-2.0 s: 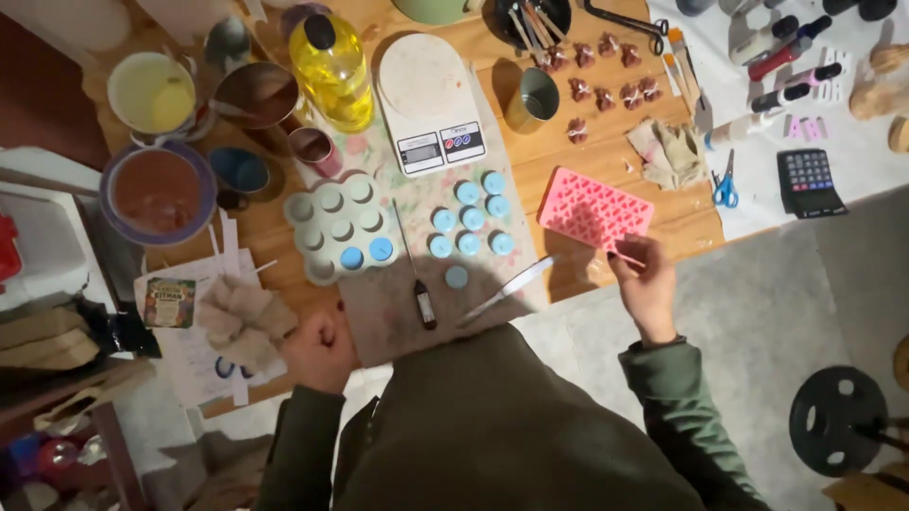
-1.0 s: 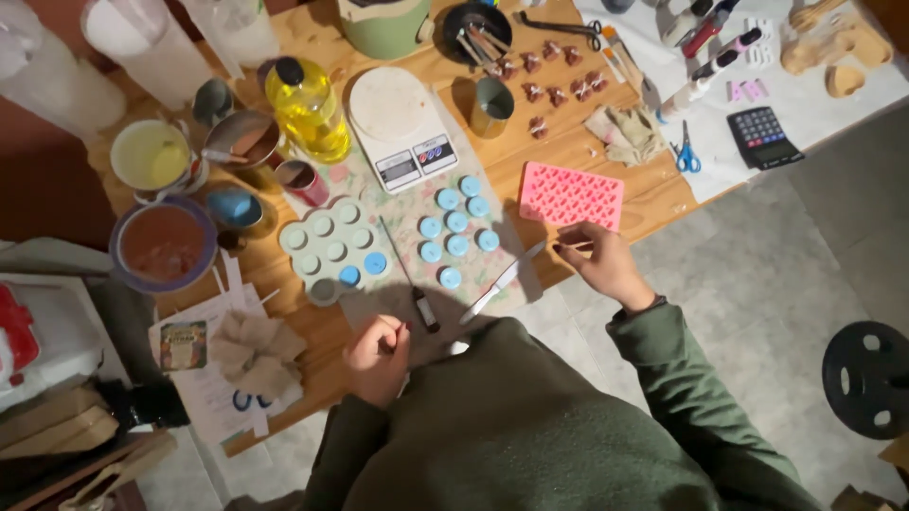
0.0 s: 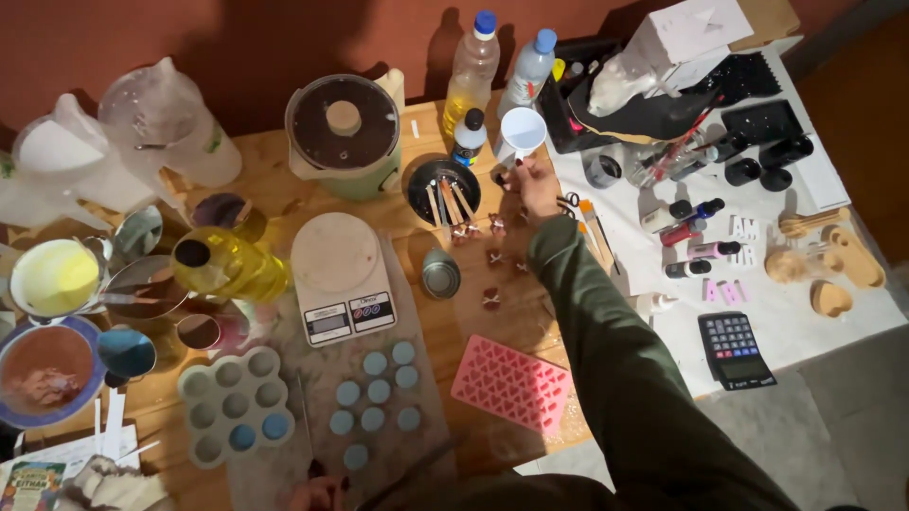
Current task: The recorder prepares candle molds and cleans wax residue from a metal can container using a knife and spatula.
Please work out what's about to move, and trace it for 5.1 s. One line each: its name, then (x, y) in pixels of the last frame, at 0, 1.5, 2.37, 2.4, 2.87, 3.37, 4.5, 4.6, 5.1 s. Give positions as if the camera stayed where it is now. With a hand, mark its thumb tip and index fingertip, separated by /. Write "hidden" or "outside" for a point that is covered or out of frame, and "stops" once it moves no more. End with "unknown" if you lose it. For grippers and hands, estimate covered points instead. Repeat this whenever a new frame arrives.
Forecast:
white mug: (523, 133) outside outside outside (566, 360) (525, 143) (501, 174) stops
right hand: (517, 161)/(514, 162) outside outside outside (571, 401)/(562, 391) (520, 178)/(516, 178) unknown

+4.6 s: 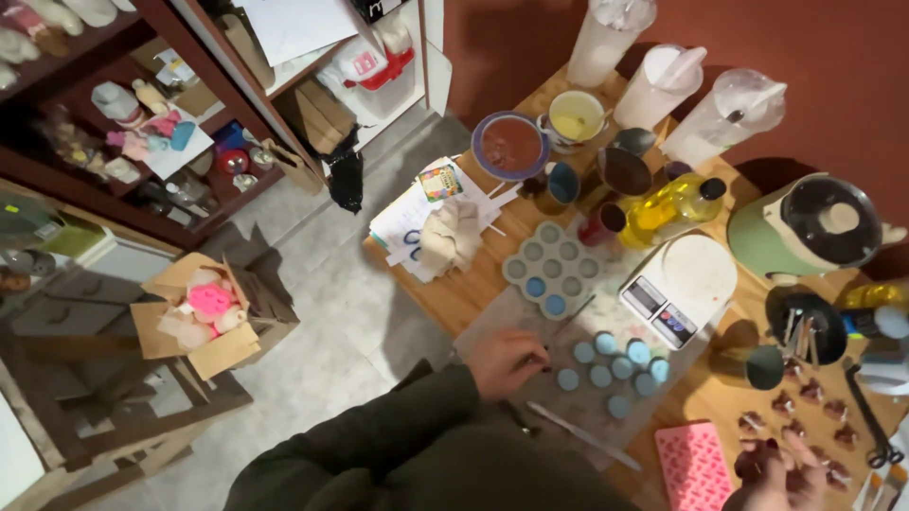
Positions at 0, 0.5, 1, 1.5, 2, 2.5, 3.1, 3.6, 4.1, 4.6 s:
gold ribbed tin can with spout: (632, 143) (632, 143) (632, 143) (632, 143) (632, 143) (632, 143) (618, 160) (638, 133) (617, 167) (555, 352)
left hand: (540, 368)/(542, 362) (468, 368)/(467, 364) (431, 417)/(434, 411) (425, 383)/(429, 368) (452, 281)/(457, 275) (529, 152)/(537, 146) (598, 162)/(644, 145) (614, 155)/(670, 118) (579, 204)/(663, 144) (524, 354)/(617, 320)
right hand: (763, 451)/(780, 447) (690, 424)/(699, 416) (602, 463)/(608, 441) (569, 478)/(566, 462) (567, 368)/(572, 357) (581, 241)/(621, 231) (587, 236)/(625, 225) (579, 258)/(613, 242) (568, 266)/(626, 251) (500, 370)/(571, 358)

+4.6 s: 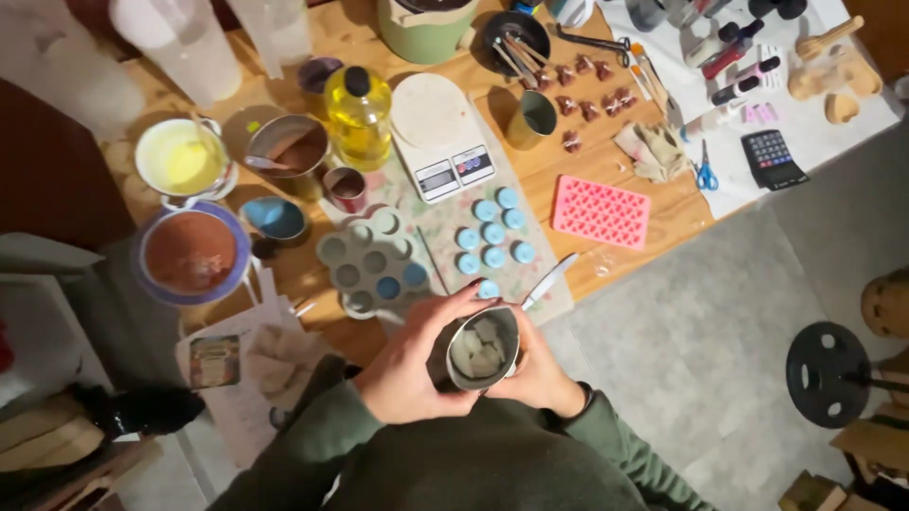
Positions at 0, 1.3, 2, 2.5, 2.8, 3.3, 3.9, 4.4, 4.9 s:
gold ribbed tin can with spout: (480, 349) (589, 92) (591, 92) (656, 127) (686, 132) (679, 124) (684, 118) (689, 119) (641, 226)
small brass-colored metal cup: (533, 119) (553, 124) (552, 123) (549, 127) (549, 134) (554, 130) (542, 138) (540, 139) (533, 132)
left hand: (474, 387)/(472, 284) (573, 142)/(548, 84) (569, 143)/(540, 88) (566, 145)/(549, 81) (572, 146)/(550, 89) (578, 142)/(556, 83) (566, 151)/(545, 92) (561, 159)/(540, 99) (513, 205)/(507, 175)
right hand: (474, 393)/(480, 309) (604, 119)/(591, 57) (599, 125)/(598, 63) (623, 145)/(673, 99) (652, 144)/(710, 98) (640, 149)/(700, 92) (655, 150)/(712, 98) (652, 146)/(730, 96) (615, 250)/(656, 210)

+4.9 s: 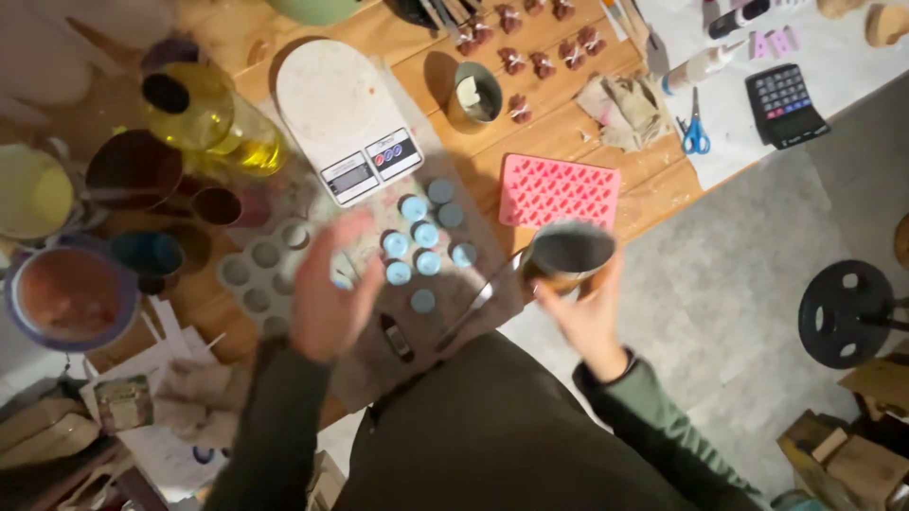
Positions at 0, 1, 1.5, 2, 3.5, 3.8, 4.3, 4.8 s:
gold ribbed tin can with spout: (568, 257) (391, 380) (410, 406) (412, 434) outside outside outside outside
table knife: (477, 302) (482, 293) (500, 278) (611, 334) (604, 489) outside outside outside
left hand: (386, 262)/(374, 226) (423, 409)/(367, 348) (445, 445)/(385, 361) (445, 485)/(408, 391) outside/(513, 501) outside outside outside
right hand: (532, 290)/(587, 237) (458, 313)/(468, 325) (475, 307)/(488, 306) (587, 351)/(579, 342) outside/(647, 510) outside outside outside

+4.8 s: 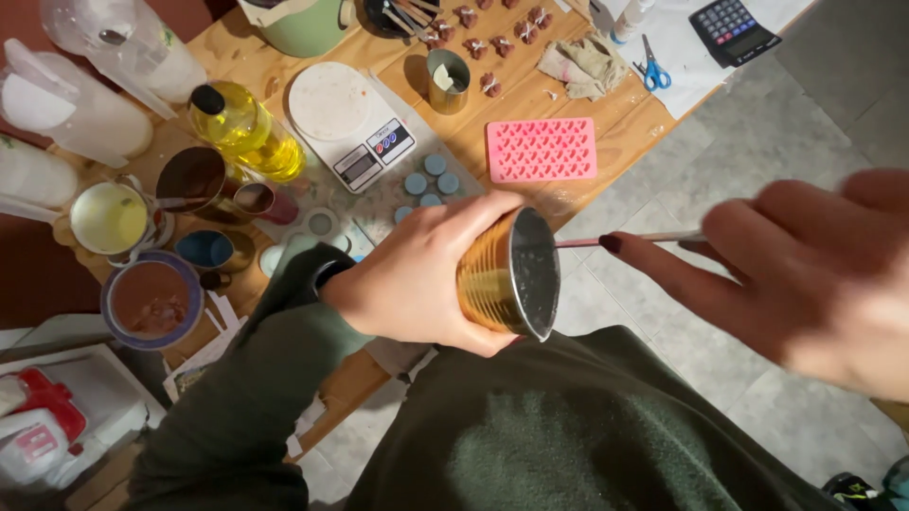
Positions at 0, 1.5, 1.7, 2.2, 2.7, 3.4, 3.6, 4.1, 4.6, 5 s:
gold ribbed tin can with spout: (510, 274) (519, 285) (517, 273) (518, 238) (523, 233) (523, 237) (530, 232) (528, 219) (515, 313) (529, 332)
table knife: (625, 238) (625, 249) (623, 231) (626, 211) (639, 215) (644, 220) (650, 215) (633, 202) (609, 277) (634, 314)
left hand: (513, 333)/(526, 213) (517, 336)/(533, 235) (518, 325)/(535, 214) (515, 283)/(521, 185) (516, 257)/(500, 176) (504, 221)/(521, 180) (519, 221)/(531, 180) (509, 223)/(519, 175) (527, 346)/(512, 272) (540, 378)/(545, 299)
right hand: (738, 268)/(620, 234) (719, 270)/(609, 233) (701, 256)/(612, 223) (713, 251)/(620, 207) (737, 248)/(636, 213) (741, 276)/(675, 216) (747, 269)/(675, 203) (720, 221)/(654, 184) (707, 289)/(617, 255) (732, 350)/(669, 311)

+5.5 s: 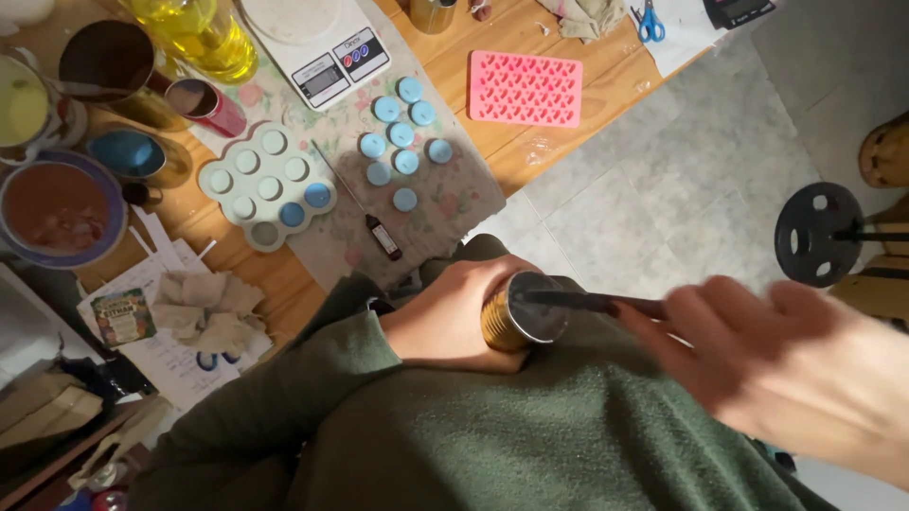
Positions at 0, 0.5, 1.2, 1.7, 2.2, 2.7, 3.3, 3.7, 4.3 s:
gold ribbed tin can with spout: (523, 311) (526, 313) (532, 317) (532, 312) (538, 274) (551, 257) (551, 232) (551, 237) (547, 217)
table knife: (604, 302) (602, 300) (615, 306) (610, 309) (628, 258) (648, 231) (646, 220) (644, 214) (647, 202)
left hand: (526, 363)/(544, 286) (525, 365)/(546, 286) (527, 369)/(553, 288) (528, 360)/(556, 282) (533, 311)/(562, 233) (558, 294)/(572, 214) (546, 230)/(565, 179) (562, 265)/(569, 189) (531, 213)/(557, 167)
right hand: (713, 335)/(634, 301) (697, 334)/(636, 299) (712, 351)/(659, 300) (692, 342)/(619, 301) (699, 289)/(610, 245) (693, 264)/(618, 217) (738, 272)/(644, 212) (705, 254)/(633, 210) (730, 246)/(647, 195)

